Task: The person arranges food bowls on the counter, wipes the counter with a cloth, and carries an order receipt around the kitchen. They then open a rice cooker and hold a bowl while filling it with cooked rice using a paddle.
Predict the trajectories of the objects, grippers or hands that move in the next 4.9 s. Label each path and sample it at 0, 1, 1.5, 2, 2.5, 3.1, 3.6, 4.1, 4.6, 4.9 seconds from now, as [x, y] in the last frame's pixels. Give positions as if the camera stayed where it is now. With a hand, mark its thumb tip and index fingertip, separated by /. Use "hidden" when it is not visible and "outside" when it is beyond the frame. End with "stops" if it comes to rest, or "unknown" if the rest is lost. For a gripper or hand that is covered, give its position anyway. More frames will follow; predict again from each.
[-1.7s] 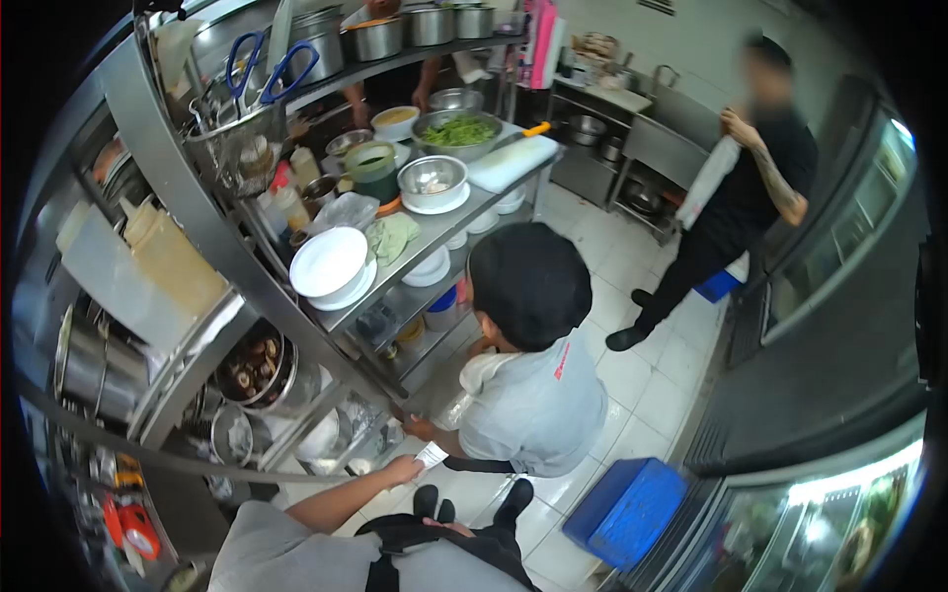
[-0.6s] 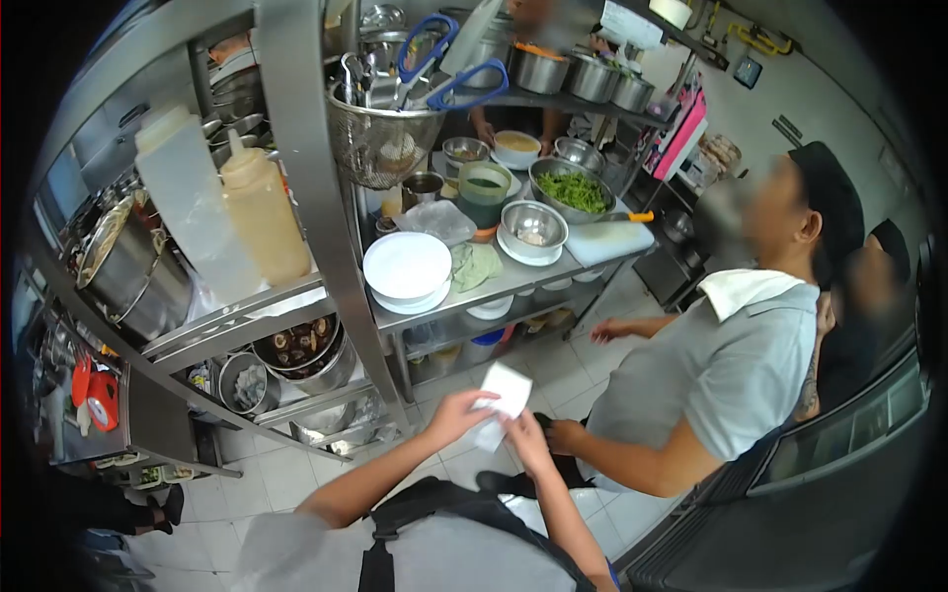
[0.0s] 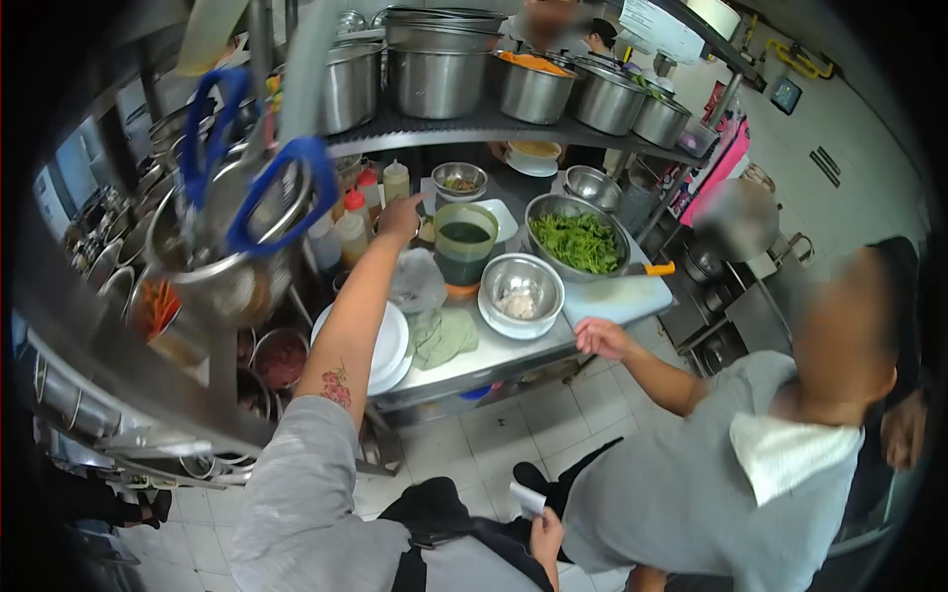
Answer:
white printed order receipt: [527, 499] [527, 415] [527, 448] [526, 472] [522, 465] [554, 458] [616, 442] [493, 312] [539, 416] [534, 462]
left hand: [407, 211]/[424, 194] [441, 194]/[443, 195] [446, 199]/[455, 192] [439, 207]/[446, 197] [428, 222]/[436, 214] [460, 191]/[456, 183] [611, 429]/[611, 409] [480, 311]/[484, 314] [520, 401]/[556, 398] [514, 442]/[550, 435]
right hand: [536, 515]/[537, 509] [602, 373]/[594, 372] [598, 437]/[592, 437] [626, 452]/[626, 454] [522, 477]/[527, 480] [548, 466]/[546, 465] [608, 452]/[612, 441] [549, 479]/[544, 473] [486, 543]/[488, 541] [447, 549]/[448, 550]

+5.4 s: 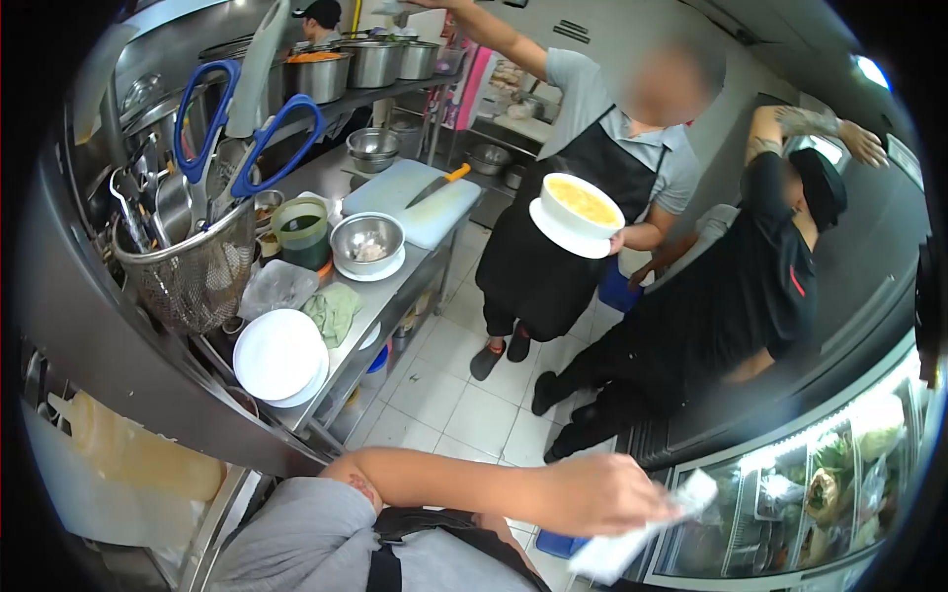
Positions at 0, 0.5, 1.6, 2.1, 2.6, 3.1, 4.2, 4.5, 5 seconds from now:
white printed order receipt: [640, 530] [633, 486] [522, 424] outside outside hidden hidden hidden hidden
left hand: [638, 523]/[680, 512] [599, 503]/[637, 503] [519, 452]/[524, 426] outside outside unknown
right hand: [467, 514]/[472, 514] [469, 530]/[474, 535] outside outside outside unknown

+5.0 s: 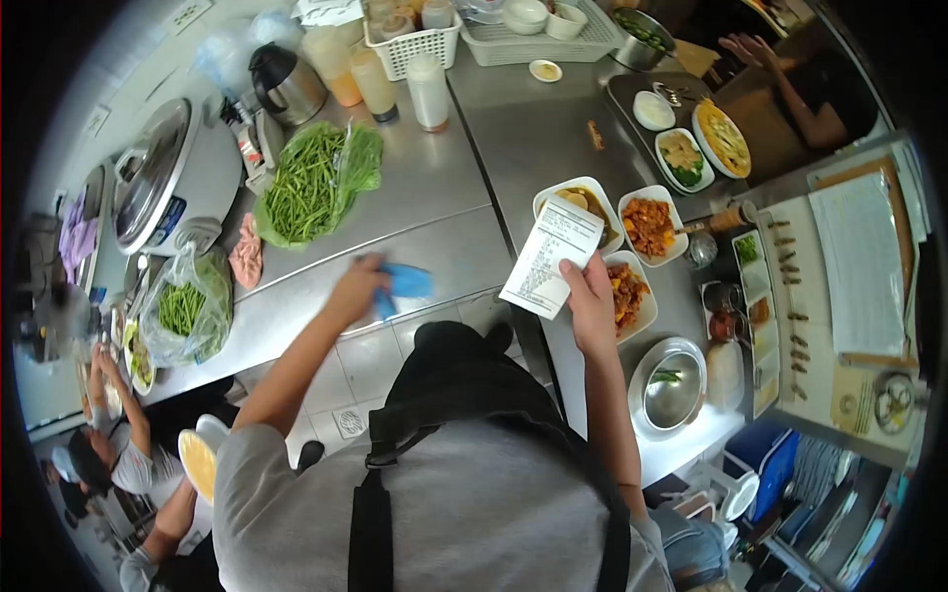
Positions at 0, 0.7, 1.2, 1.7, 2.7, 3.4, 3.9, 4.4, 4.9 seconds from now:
white printed order receipt: [552, 256] [459, 218] [449, 218] stops
blue cleaning cloth: [400, 284] [334, 269] stops
left hand: [375, 289]/[383, 287] [442, 234]/[444, 200] [446, 250]/[440, 211] [447, 264]/[438, 211] [446, 266]/[438, 211] unknown
right hand: [566, 263]/[567, 238] [478, 222]/[495, 189] [475, 253]/[468, 239] [468, 251]/[464, 241] [485, 233]/[483, 230] [463, 242]/[460, 240] [484, 230]/[479, 228] [465, 242]/[461, 238] [451, 250]/[450, 247]

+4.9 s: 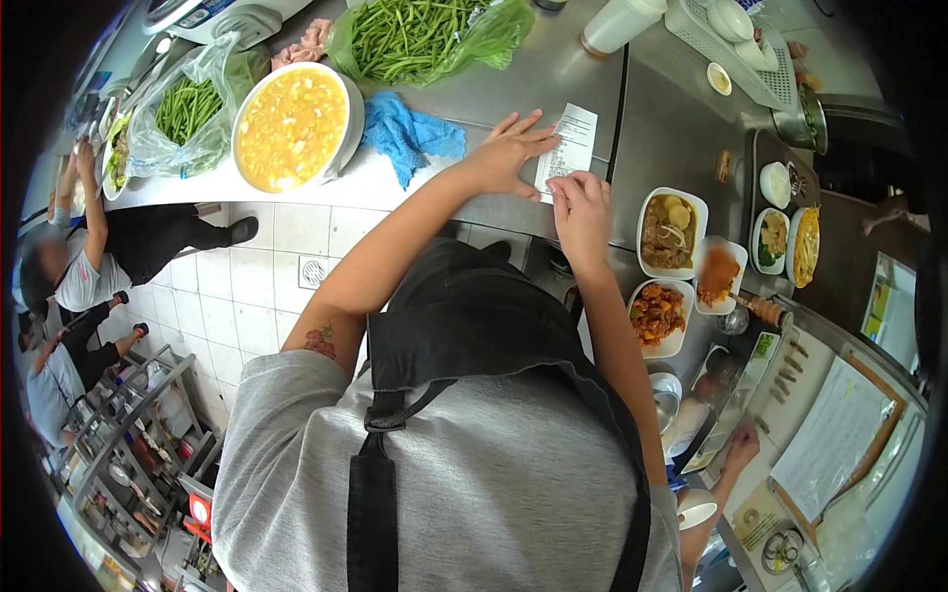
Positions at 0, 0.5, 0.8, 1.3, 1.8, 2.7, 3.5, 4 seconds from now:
white printed order receipt: [569, 151] [567, 155] [598, 133] hidden hidden hidden hidden hidden
wooden clothespin: [723, 166] [723, 166] [723, 166] [723, 166] [723, 166] [723, 166] [676, 172] [638, 179]
left hand: [532, 199]/[562, 138] [532, 199]/[562, 138] [574, 177]/[591, 119] unknown
right hand: [556, 189]/[557, 185] [586, 201]/[584, 194] [577, 219]/[596, 195] [628, 258]/[646, 236] [643, 272]/[655, 253] [628, 264]/[625, 246] [700, 333]/[708, 332] [712, 300]/[720, 295]

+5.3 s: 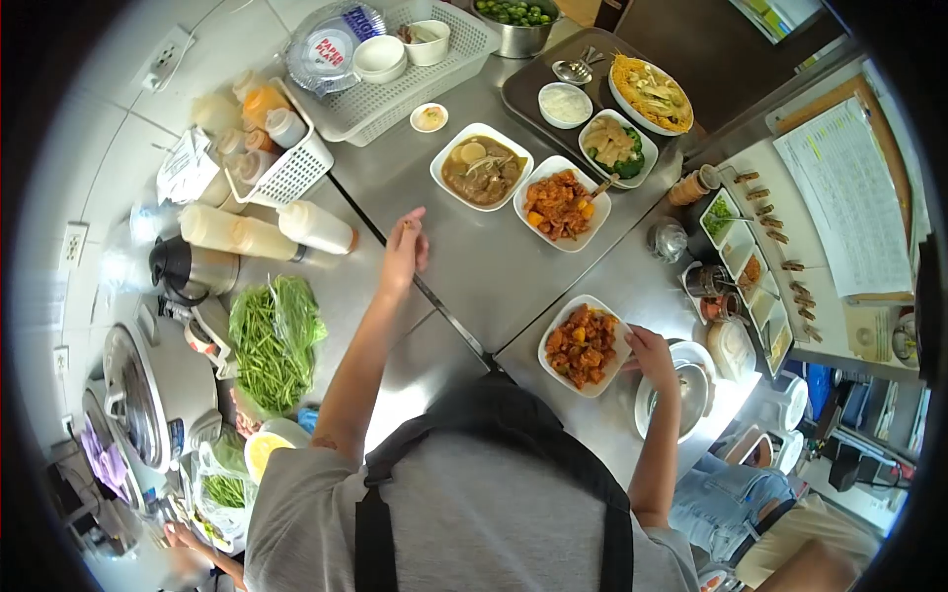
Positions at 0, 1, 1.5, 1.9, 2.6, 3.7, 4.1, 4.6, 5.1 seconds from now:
white bowl of yellow soup with underplate: [271, 451] [271, 451] [271, 451] [271, 451] [271, 451] [271, 451] [288, 464] [284, 470] [354, 393]
square white bowl of orange stir-fry: [585, 345] [619, 259] [613, 265] stops
wooden clothespin: [403, 229] [442, 301] [402, 331] [498, 352] [817, 344] hidden hidden hidden hidden
left hand: [415, 219]/[424, 212] [439, 308]/[452, 289] [400, 355]/[391, 329] [460, 389]/[477, 371] [584, 408]/[585, 393] [266, 506]/[265, 488] [251, 490]/[255, 469] [242, 491]/[246, 468] [283, 407]/[295, 377]
right hand: [629, 335]/[620, 328] [657, 250]/[651, 244] [437, 364]/[428, 332] [523, 371]/[522, 350] [819, 353]/[822, 349] [329, 464]/[329, 460] [302, 446]/[299, 433] [304, 456]/[298, 438] [411, 374]/[400, 347]

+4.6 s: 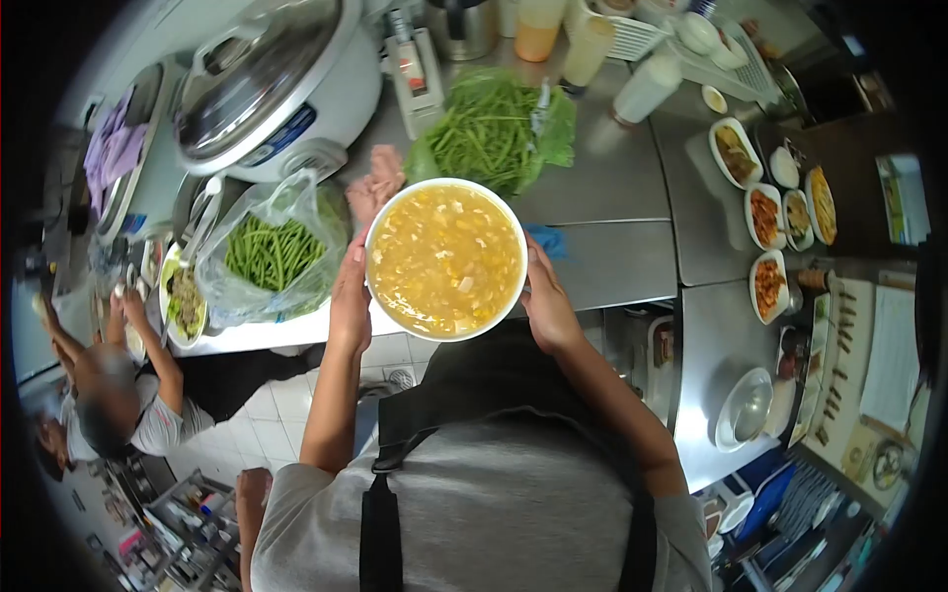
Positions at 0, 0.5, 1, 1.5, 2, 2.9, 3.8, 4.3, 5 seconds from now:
blue cleaning cloth: [547, 240] [547, 240] [547, 240] [547, 240] [556, 261] [745, 243] [683, 261] [586, 186] [622, 140]
white bowl of yellow soup with underplate: [446, 259] [645, 225] [719, 218] stops
translucent white squeeze bottle: [647, 89] [647, 89] [647, 89] [647, 89] [647, 89] [647, 89] [647, 89] [634, 83] [836, 160]
left hand: [356, 249]/[371, 229] [594, 177]/[592, 167] [699, 173]/[698, 171] [698, 169]/[702, 167] [544, 260]/[547, 244] [651, 186]/[650, 184] [618, 214]/[622, 211] [560, 210]/[566, 202] [708, 175]/[724, 109]
right hand: [532, 249]/[512, 230] [712, 243]/[692, 221] [756, 243]/[747, 230] [745, 242]/[733, 231] [659, 280]/[651, 268] [748, 242]/[749, 235] [698, 267]/[695, 250] [621, 94]/[651, 79] [833, 145]/[833, 138]

